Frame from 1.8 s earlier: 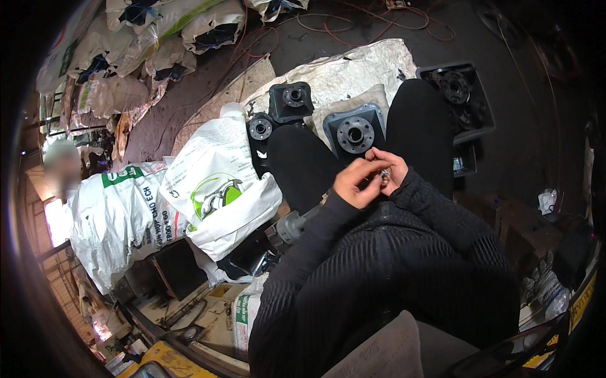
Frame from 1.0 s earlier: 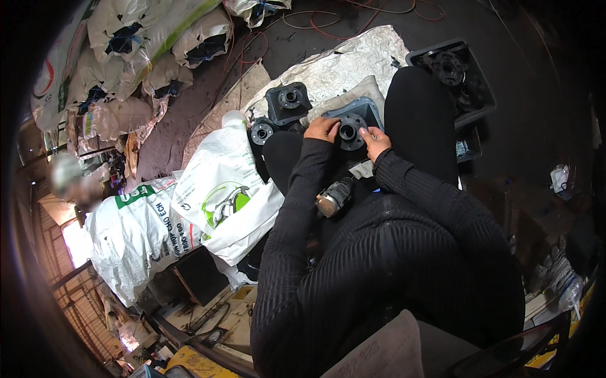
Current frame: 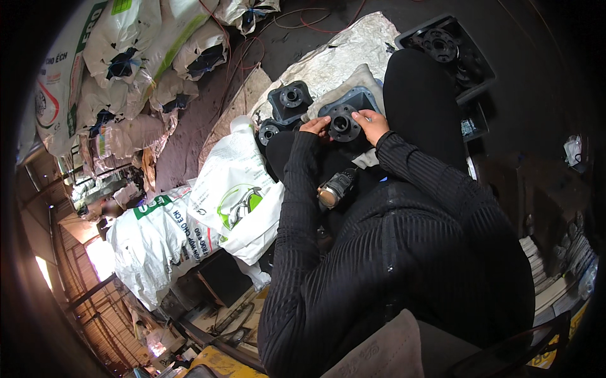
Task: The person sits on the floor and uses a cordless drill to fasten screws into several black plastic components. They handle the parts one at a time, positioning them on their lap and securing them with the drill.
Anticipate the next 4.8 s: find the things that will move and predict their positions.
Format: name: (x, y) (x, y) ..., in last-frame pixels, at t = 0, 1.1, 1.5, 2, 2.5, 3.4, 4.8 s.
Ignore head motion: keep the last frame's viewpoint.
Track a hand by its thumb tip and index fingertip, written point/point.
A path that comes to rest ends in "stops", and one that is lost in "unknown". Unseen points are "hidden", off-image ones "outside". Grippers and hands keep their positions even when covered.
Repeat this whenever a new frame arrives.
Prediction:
grey cordless drill: (336, 188) (336, 188) (336, 188) (336, 188) (336, 188) (293, 148) (311, 137)
left hand: (328, 119)/(329, 121) (328, 118)/(332, 119) (331, 119)/(337, 119) (331, 119)/(337, 115) (329, 133)/(324, 125) (308, 166)/(297, 149) (308, 166)/(301, 140)

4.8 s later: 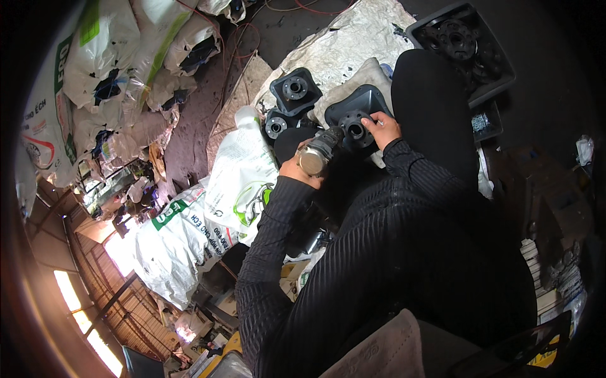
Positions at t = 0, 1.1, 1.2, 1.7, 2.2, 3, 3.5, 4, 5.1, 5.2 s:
grey cordless drill: (320, 151) (320, 207) (324, 205) (320, 199) (319, 208) (311, 168) (313, 169) (323, 172) (301, 178) (307, 179)
handful of silver screws: hidden (392, 145) (391, 148) (393, 156) (383, 161) hidden hidden hidden hidden hidden
left hand: (319, 176)/(310, 149) (334, 213)/(328, 196) (341, 211)/(329, 188) (334, 217)/(328, 195) (329, 222)/(324, 200) (323, 186)/(314, 169) (325, 188)/(315, 171) (329, 193)/(319, 174) (313, 197)/(307, 179) (318, 199)/(311, 180)
right hand: (362, 121)/(371, 119) (387, 134)/(373, 126) (384, 135)/(374, 129) (380, 143)/(374, 146) (370, 149)/(367, 159) (379, 126)/(370, 130) (377, 122)/(368, 129) stops

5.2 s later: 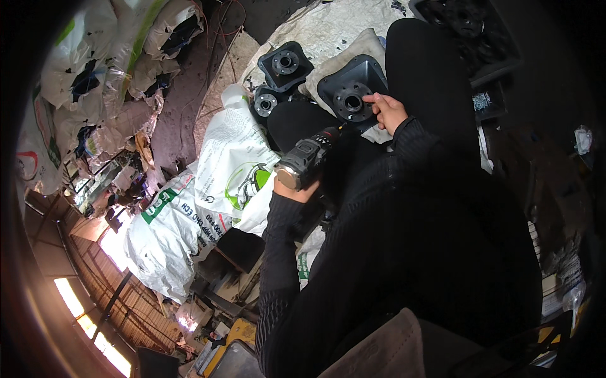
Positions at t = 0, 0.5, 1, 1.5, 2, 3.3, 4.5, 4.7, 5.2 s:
grey cordless drill: (304, 159) (311, 151) (323, 148) (335, 162) (305, 151) (329, 149) (337, 175) (344, 174) (363, 182)
left hand: (316, 179)/(308, 159) (324, 171)/(314, 150) (320, 174)/(316, 144) (342, 182)/(335, 158) (320, 172)/(308, 150) (331, 177)/(319, 139) (350, 184)/(337, 157) (355, 187)/(346, 158) (359, 192)/(349, 155)
right hand: (375, 95)/(364, 100) (374, 93)/(363, 98) (373, 94)/(361, 99) (374, 95)/(362, 101) (375, 94)/(363, 99) (372, 95)/(362, 101) (379, 103)/(372, 110) (378, 104)/(369, 109) (373, 105)/(363, 110)

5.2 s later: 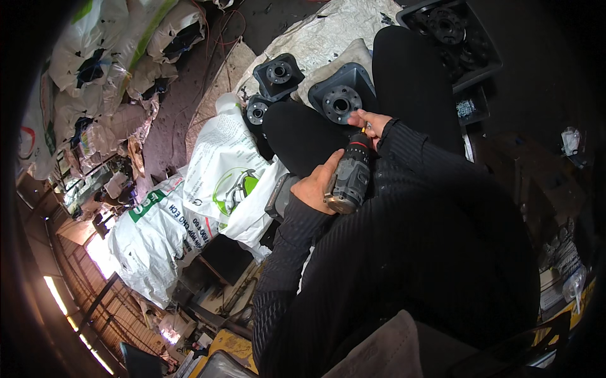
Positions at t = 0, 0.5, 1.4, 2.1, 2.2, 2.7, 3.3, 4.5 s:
grey cordless drill: (349, 179) (322, 154) (333, 138) (322, 176) (323, 180) (327, 174) (314, 132) (323, 115)
handful of silver screws: (370, 130) (378, 140) (404, 138) (399, 129) (398, 128) (389, 129) hidden hidden
left hand: (345, 189)/(336, 152) (330, 170)/(322, 144) (334, 158)/(326, 120) (337, 188)/(329, 162) (337, 188)/(331, 162) (333, 181)/(331, 159) (322, 152)/(314, 124) (321, 143)/(311, 122)
right hand: (360, 110)/(351, 115) (365, 129)/(357, 136) (398, 126)/(383, 120) (391, 107)/(389, 108) (390, 106)/(389, 108) (378, 108)/(379, 110) (389, 114)/(377, 125) (448, 29)/(459, 24)

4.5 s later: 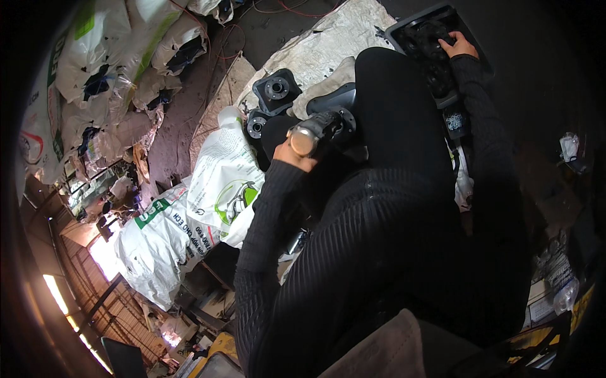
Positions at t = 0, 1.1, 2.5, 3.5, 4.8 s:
grey cordless drill: (314, 133) (333, 201) (333, 201) (333, 201) (340, 195)
black square plastic horn: (333, 106) (280, 88) (261, 119) stops
round black plastic flange: (343, 125) (253, 112) (256, 121) stops
round black plastic flange: (439, 40) (465, 64) (484, 56) (510, 68) (333, 128)
black square plastic horn: hidden hidden hidden (293, 129) (341, 117)
left hand: (312, 161)/(303, 141) (269, 101)/(272, 99) (321, 197)/(313, 196) (256, 144)/(253, 138) (335, 210)/(328, 183)
right hand: (440, 41)/(451, 35) (476, 67)/(471, 69) (494, 64)/(492, 63) (513, 70)/(513, 80) (351, 126)/(344, 121)

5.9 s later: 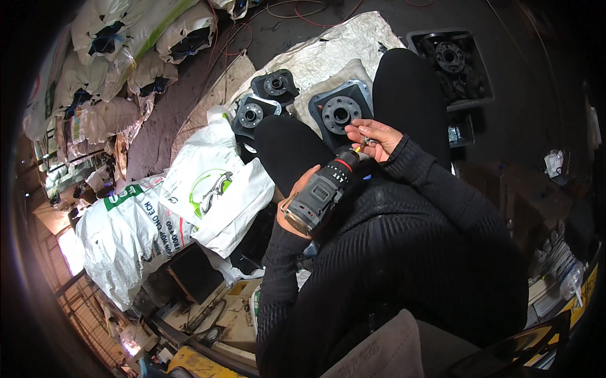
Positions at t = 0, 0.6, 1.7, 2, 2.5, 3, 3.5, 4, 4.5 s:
grey cordless drill: (320, 193) (298, 196) (295, 203) (297, 202) (292, 201) (298, 181) (293, 187) (285, 176) (287, 163)
handful of silver screws: (368, 142) (354, 143) (359, 146) (360, 146) (362, 150) (369, 150) hidden hidden hidden
left hand: (326, 201)/(317, 171) (306, 200)/(297, 171) (308, 216)/(301, 186) (307, 211)/(302, 183) (306, 211)/(297, 184) (310, 190)/(315, 179) (299, 185)/(305, 173) (302, 193)/(283, 168) (302, 177)/(293, 154)
right hand: (364, 128)/(355, 124) (353, 130)/(340, 129) (351, 154)/(339, 145) (352, 154)/(341, 145) (356, 145)/(343, 141) (354, 145)/(349, 140) (360, 126)/(349, 132) (354, 104)/(362, 105) (350, 111)/(355, 118)

